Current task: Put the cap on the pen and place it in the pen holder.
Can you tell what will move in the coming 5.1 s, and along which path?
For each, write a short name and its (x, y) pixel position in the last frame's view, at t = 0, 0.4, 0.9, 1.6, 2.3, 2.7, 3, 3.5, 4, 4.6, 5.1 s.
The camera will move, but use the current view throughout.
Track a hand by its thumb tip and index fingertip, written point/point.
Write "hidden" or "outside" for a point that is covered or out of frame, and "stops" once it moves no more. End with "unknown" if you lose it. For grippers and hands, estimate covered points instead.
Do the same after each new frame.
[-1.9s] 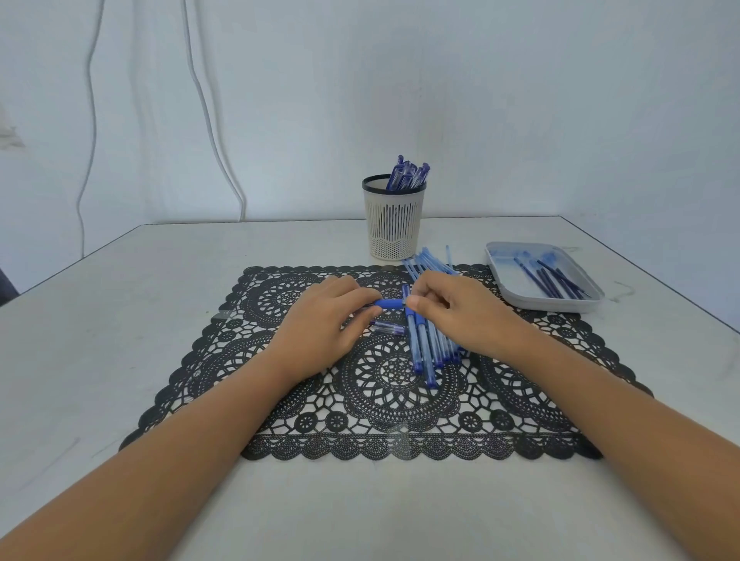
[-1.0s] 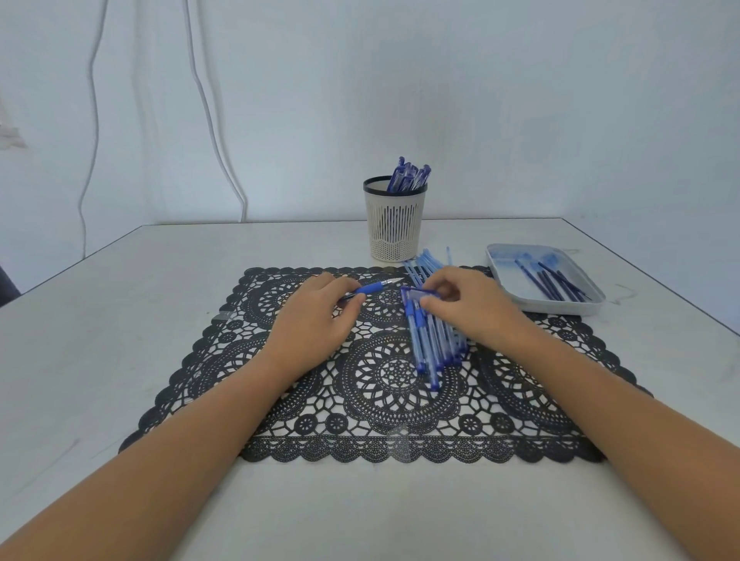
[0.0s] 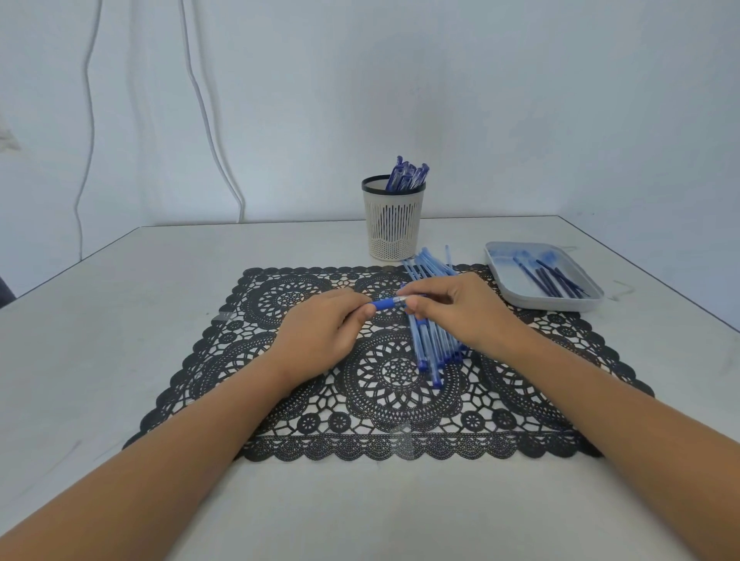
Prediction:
blue pen: (372, 305) (373, 303) (345, 174) (386, 180) (374, 185) stops
clear and blue pen cap: (412, 300) (413, 283) (354, 127) (384, 170) (373, 182) stops
blue pen: (415, 332) (415, 332) (415, 332) (415, 332) (412, 329) (399, 337) (373, 309) (381, 308) (384, 308) (357, 290) (358, 292)
clear and blue pen cap: hidden hidden (405, 294) (405, 294) (406, 292) (404, 298) (402, 289) (420, 308) (422, 309) (435, 287) (392, 335)
left hand: (376, 301)/(374, 308) (394, 305)/(395, 285) (352, 155)/(349, 154) (380, 177)/(374, 188) (418, 296)/(402, 308) (410, 310)/(388, 318) (390, 302)/(374, 308) (392, 313)/(386, 305) (396, 312)/(391, 309) (367, 290)/(366, 281) (368, 292)/(367, 283)
right hand: (403, 298)/(391, 291) (408, 284)/(400, 273) (434, 290)/(436, 270) (436, 290)/(434, 272) (443, 286)/(437, 271) (443, 286)/(436, 272) (442, 284)/(434, 268) (402, 309)/(394, 294) (401, 310)/(398, 313) (428, 291)/(420, 281) (397, 291)/(403, 302)

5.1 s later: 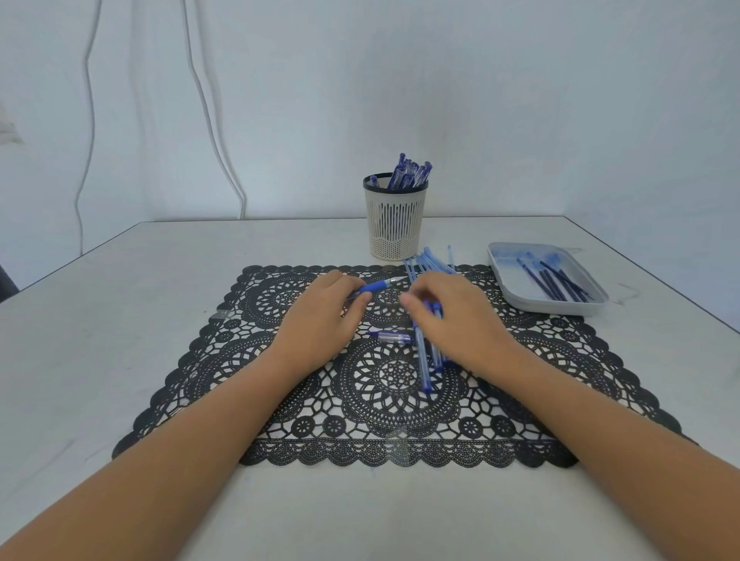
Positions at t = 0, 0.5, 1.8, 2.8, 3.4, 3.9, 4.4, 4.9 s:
blue pen: (356, 293) (376, 302) (371, 299) (358, 293) (359, 293) (367, 301) (352, 291) (353, 293)
small silver pen tip: (397, 279) (414, 299) (416, 290) (426, 287) (402, 324) hidden hidden hidden
pale blue empty refill: hidden hidden hidden hidden hidden (404, 292) (468, 243) (450, 271)
left hand: (367, 292)/(366, 283) (388, 303)/(388, 299) (385, 299)/(385, 297) (370, 288)/(371, 287) (371, 289)/(371, 289) (380, 298)/(379, 297) (363, 285)/(363, 287) (363, 288)/(363, 290)
right hand: (396, 293)/(402, 303) (408, 283)/(413, 308) (407, 295)/(404, 284) (421, 283)/(421, 283) (398, 320)/(387, 308) (407, 285)/(401, 285) (516, 238)/(513, 233) (463, 264)/(458, 268)

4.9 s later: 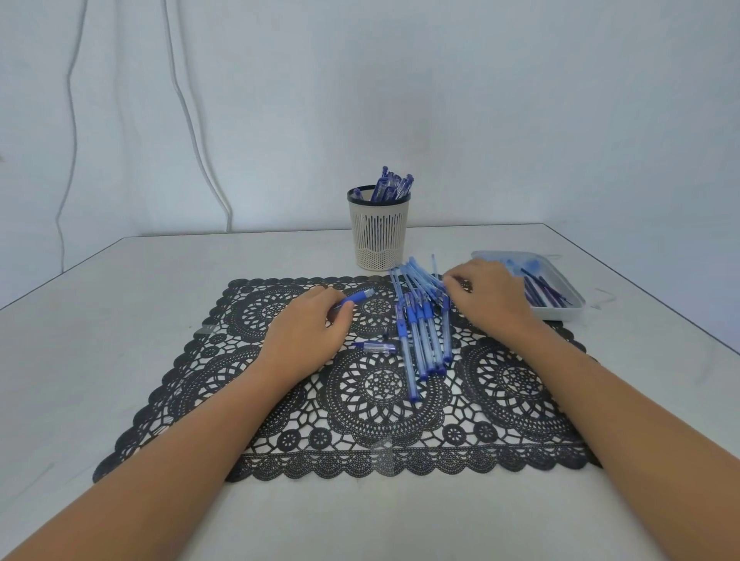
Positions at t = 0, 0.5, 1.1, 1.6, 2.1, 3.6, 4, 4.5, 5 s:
blue pen: (339, 304) (338, 306) (339, 306) (340, 307) (339, 306) (340, 301) (342, 303) (344, 304) (356, 310)
small silver pen tip: hidden hidden hidden hidden hidden (388, 330) (400, 294) (399, 281) (395, 301)
dark blue ink refill: hidden (518, 284) (474, 247) (411, 292) (410, 287) (374, 288) (380, 289) (382, 291) hidden
left hand: (348, 299)/(349, 301) (349, 300)/(350, 302) (350, 300)/(350, 302) (350, 301)/(351, 303) (350, 299)/(352, 300) (354, 298)/(353, 296) (354, 300)/(355, 296) (356, 301)/(358, 298) (369, 310)/(366, 307)
right hand: (446, 273)/(441, 277) (536, 289)/(536, 290) (491, 258)/(488, 260) (446, 284)/(430, 287) (443, 281)/(428, 283) (383, 322)/(378, 317) (401, 291)/(397, 289) (402, 281)/(400, 278) (393, 281)/(393, 310)

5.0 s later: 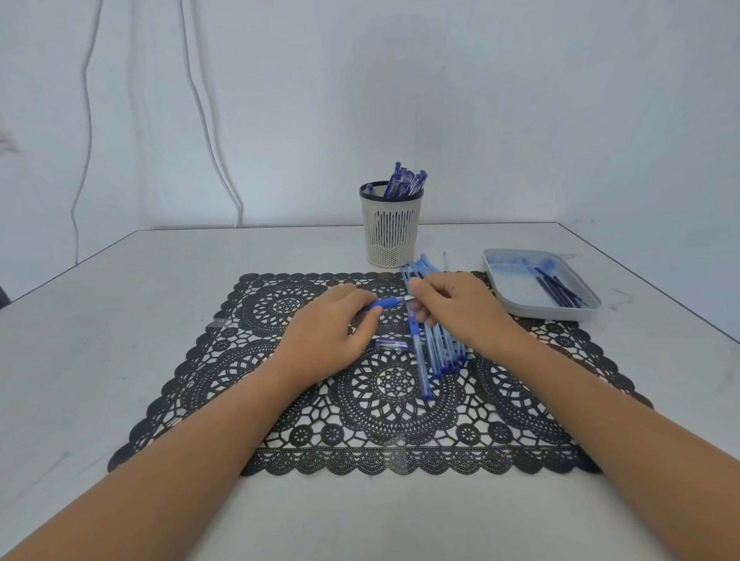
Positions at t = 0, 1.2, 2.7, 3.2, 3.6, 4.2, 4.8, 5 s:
blue pen: (369, 307) (370, 308) (357, 301) (367, 307) (372, 314) (337, 250) (373, 156) (387, 185)
clear and blue pen cap: (388, 344) (388, 344) (425, 289) (414, 298) (414, 308) (364, 225) (364, 130) (384, 171)
left hand: (382, 307)/(378, 303) (382, 309)/(381, 304) (369, 300)/(368, 295) (380, 308)/(376, 303) (376, 310)/(371, 319) (349, 242)/(349, 235) (369, 148)/(361, 131) (373, 173)/(384, 158)
right hand: (406, 278)/(406, 307) (402, 290)/(408, 309) (418, 293)/(417, 286) (409, 298)/(400, 294) (404, 308)/(392, 299) (435, 299)/(435, 276) stops

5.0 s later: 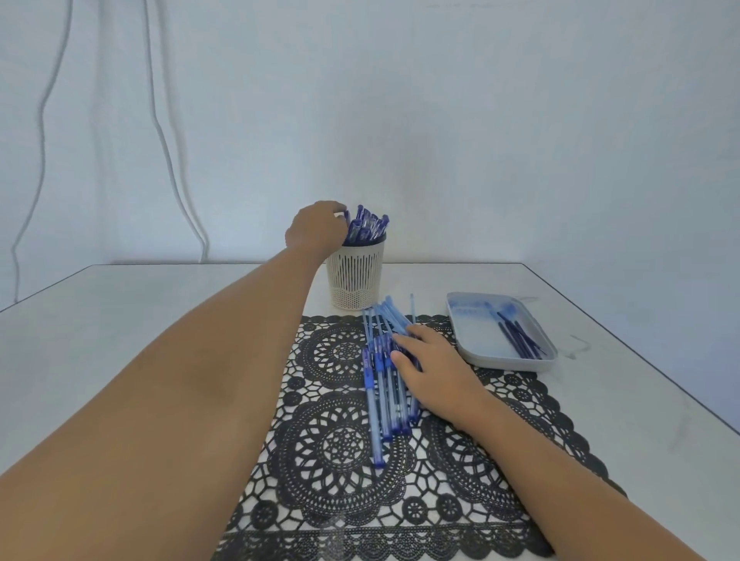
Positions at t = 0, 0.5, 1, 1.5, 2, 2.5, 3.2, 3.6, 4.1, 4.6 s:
blue pen: (372, 407) (372, 407) (360, 410) (330, 361) (324, 374) (314, 370) (300, 356) (322, 365) stops
clear and blue pen cap: (367, 359) (367, 359) (361, 361) (368, 344) (368, 373) (382, 364) (343, 404) stops
small silver pen tip: hidden hidden hidden hidden hidden (362, 369) (344, 343) (364, 356) stops
left hand: (335, 217)/(347, 203) (335, 271)/(340, 266) (373, 379)/(350, 385) (345, 354)/(342, 351) (338, 372)/(339, 372) (325, 371)/(330, 364) (311, 352)/(313, 344) (330, 366)/(335, 354) (326, 358)/(321, 385) (327, 364)/(337, 361)
right hand: (392, 346)/(391, 324) (394, 347)/(391, 326) (399, 344)/(393, 330) (359, 358)/(360, 326) (348, 375)/(355, 378) (349, 372)/(360, 359) (345, 357)/(355, 367) (362, 337)/(365, 372) (353, 354)/(351, 360) (359, 335)/(363, 363)

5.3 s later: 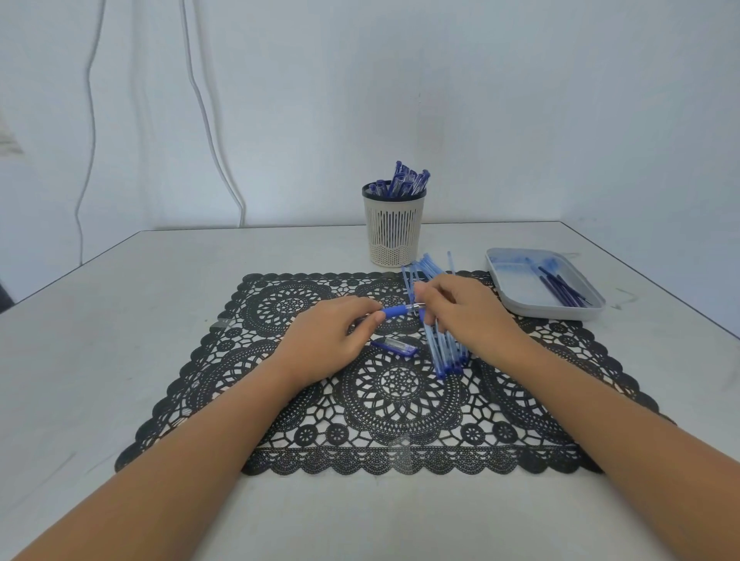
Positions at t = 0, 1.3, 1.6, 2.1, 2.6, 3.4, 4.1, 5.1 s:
blue pen: (376, 315) (363, 306) (365, 306) (358, 305) stops
small silver pen tip: (417, 305) (408, 332) (408, 336) hidden hidden hidden hidden hidden
pale blue empty refill: hidden (405, 291) (408, 291) (432, 280) (448, 276) (444, 275) (444, 275) hidden
dark blue ink refill: hidden hidden hidden hidden hidden hidden (527, 286) (433, 279)
left hand: (384, 311)/(387, 309) (368, 300)/(374, 305) (370, 301)/(376, 307) (367, 297)/(372, 302) stops
right hand: (411, 283)/(411, 299) (403, 333)/(391, 324) (430, 285)/(418, 281) (472, 263)/(467, 264) (465, 270)/(459, 268) (562, 285)/(562, 283) (541, 294)/(550, 294) (465, 269)/(456, 273)

